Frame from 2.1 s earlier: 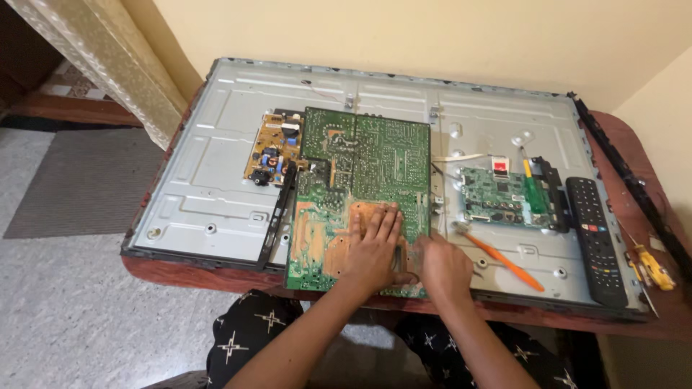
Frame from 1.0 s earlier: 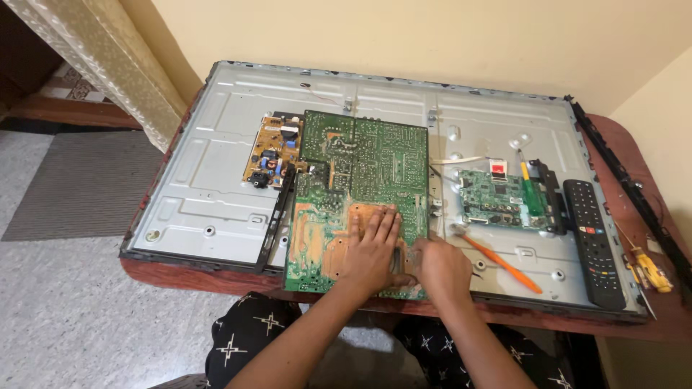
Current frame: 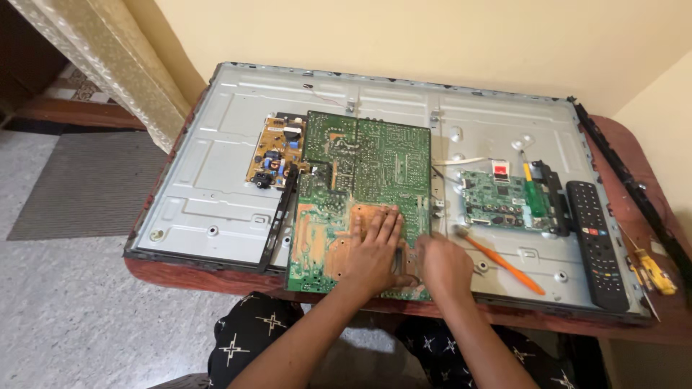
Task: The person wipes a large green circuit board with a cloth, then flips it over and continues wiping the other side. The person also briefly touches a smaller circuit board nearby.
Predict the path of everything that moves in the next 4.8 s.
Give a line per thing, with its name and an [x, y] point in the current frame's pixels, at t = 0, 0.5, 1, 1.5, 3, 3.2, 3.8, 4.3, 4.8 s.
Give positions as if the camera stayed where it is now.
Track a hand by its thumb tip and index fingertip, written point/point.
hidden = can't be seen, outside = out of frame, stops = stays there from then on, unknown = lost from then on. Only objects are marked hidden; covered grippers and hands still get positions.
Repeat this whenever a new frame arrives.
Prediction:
small red and black hand tool: [455, 253] [445, 243] [424, 211] [401, 229] [296, 244] [303, 239] hidden hidden hidden
left hand: [414, 287]/[398, 215] [427, 280]/[409, 215] [400, 229]/[409, 210] [389, 235]/[396, 227] [290, 252]/[294, 238] [290, 254]/[299, 235] [295, 258]/[306, 250] [301, 253]/[314, 238] [299, 249]/[310, 234]
right hand: [421, 248]/[419, 247] [430, 238]/[425, 226] [431, 217]/[437, 200] [402, 271]/[427, 221] [343, 234]/[363, 205] stops

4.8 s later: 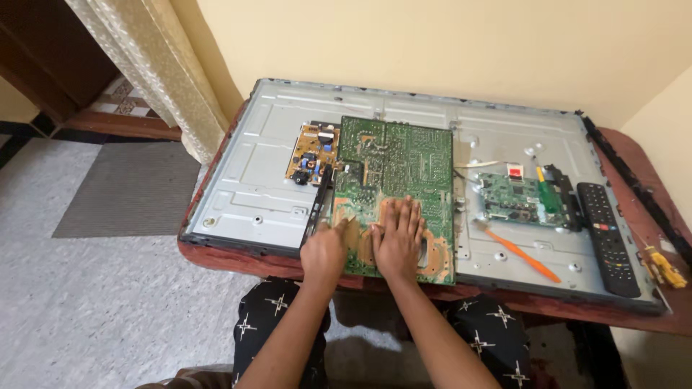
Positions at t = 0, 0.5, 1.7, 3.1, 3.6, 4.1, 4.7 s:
large green circuit board: [394, 197] [394, 197] [394, 197] [394, 197] [388, 192] [391, 197] [401, 184]
small red and black hand tool: hidden hidden hidden hidden [322, 204] [322, 190] [327, 179]
left hand: [336, 232]/[345, 220] [328, 228]/[336, 212] [328, 230]/[337, 218] [343, 219]/[347, 211] [334, 206]/[321, 194] [336, 192]/[326, 186] [342, 179]/[332, 167]
right hand: [373, 224]/[395, 198] [374, 224]/[395, 199] [372, 223]/[394, 197] [374, 221]/[396, 196] [401, 199]/[411, 179] [446, 181]/[447, 181] [474, 174]/[463, 173]

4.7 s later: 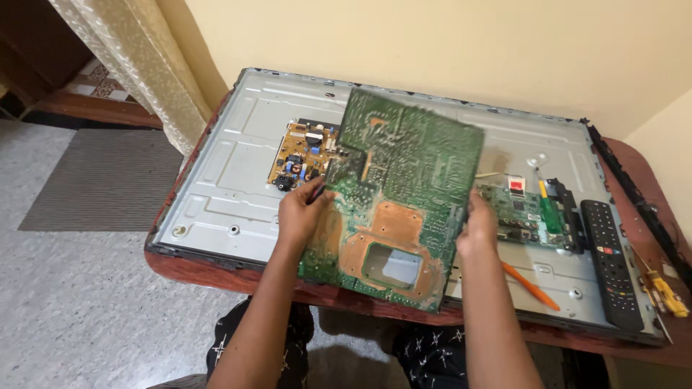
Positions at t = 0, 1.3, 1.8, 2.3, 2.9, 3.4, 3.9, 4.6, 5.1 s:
large green circuit board: [396, 197] [383, 171] [406, 226] [407, 253] [414, 169] [387, 182] [384, 191] [389, 198] [387, 199]
small red and black hand tool: [315, 193] [250, 183] [290, 185] [273, 184] [258, 182] hidden hidden hidden hidden
left hand: [332, 195]/[321, 180] [274, 163]/[270, 170] [327, 182]/[310, 188] [229, 164]/[246, 160] [270, 173]/[286, 167] [312, 166]/[311, 151] [323, 167]/[330, 145] [328, 177]/[337, 158] [309, 170]/[311, 147]
right hand: [476, 191]/[463, 189] [499, 196]/[492, 203] [495, 200]/[501, 163] [556, 222]/[539, 254] [537, 199]/[509, 188] [441, 243]/[439, 239] [408, 279]/[407, 282] [405, 308]/[391, 315] [397, 244]/[395, 228]

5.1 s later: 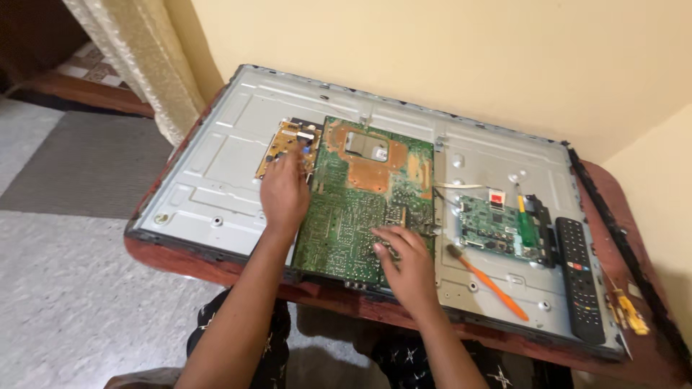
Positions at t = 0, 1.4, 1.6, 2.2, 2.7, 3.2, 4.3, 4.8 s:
left hand: [297, 169]/[300, 147] [315, 230]/[320, 227] [322, 238]/[319, 228] [324, 239]/[315, 227] [324, 236]/[320, 227] [327, 235]/[325, 228] [323, 225]/[323, 225] [327, 236]/[325, 230]
right hand: [376, 245]/[375, 230] [332, 241]/[364, 210] [332, 243]/[364, 211] [330, 243]/[360, 210] stops

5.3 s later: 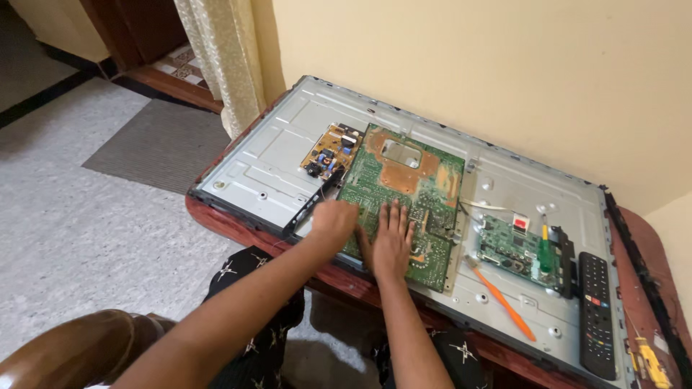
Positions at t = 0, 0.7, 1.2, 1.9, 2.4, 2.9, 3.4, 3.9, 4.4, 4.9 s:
small red and black hand tool: [324, 199] [345, 189] [360, 182] [365, 187] [373, 184] stops
left hand: [350, 221]/[346, 221] [357, 203]/[371, 204] [360, 186]/[361, 193] [369, 198]/[363, 185] [374, 193]/[369, 185] [371, 197]/[367, 188] [373, 195]/[366, 189] stops

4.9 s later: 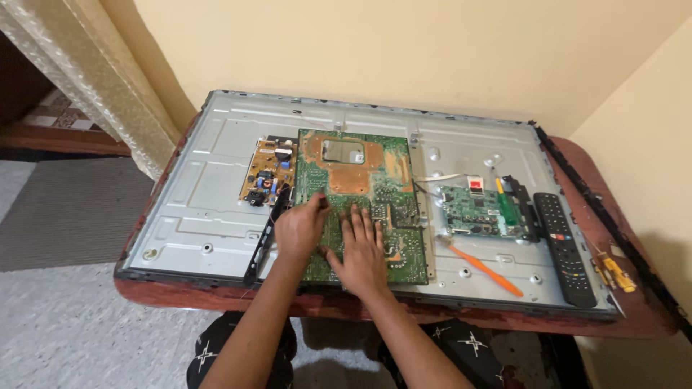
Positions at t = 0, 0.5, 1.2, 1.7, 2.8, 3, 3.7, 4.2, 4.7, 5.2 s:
small red and black hand tool: [322, 203] [329, 213] [317, 223] [309, 229] [320, 219] [306, 236] [315, 215] [313, 234] [286, 204] [302, 211]
left hand: [329, 207]/[320, 201] [332, 219]/[323, 210] [325, 230]/[317, 226] [322, 231]/[312, 231] [324, 226]/[315, 222] [318, 241]/[305, 235] [321, 222]/[311, 214] [323, 236]/[312, 230] [292, 213]/[304, 216] [313, 213]/[313, 204]
right hand: [325, 246]/[348, 212] [326, 246]/[346, 211] [324, 246]/[346, 213] [340, 245]/[345, 212] stops

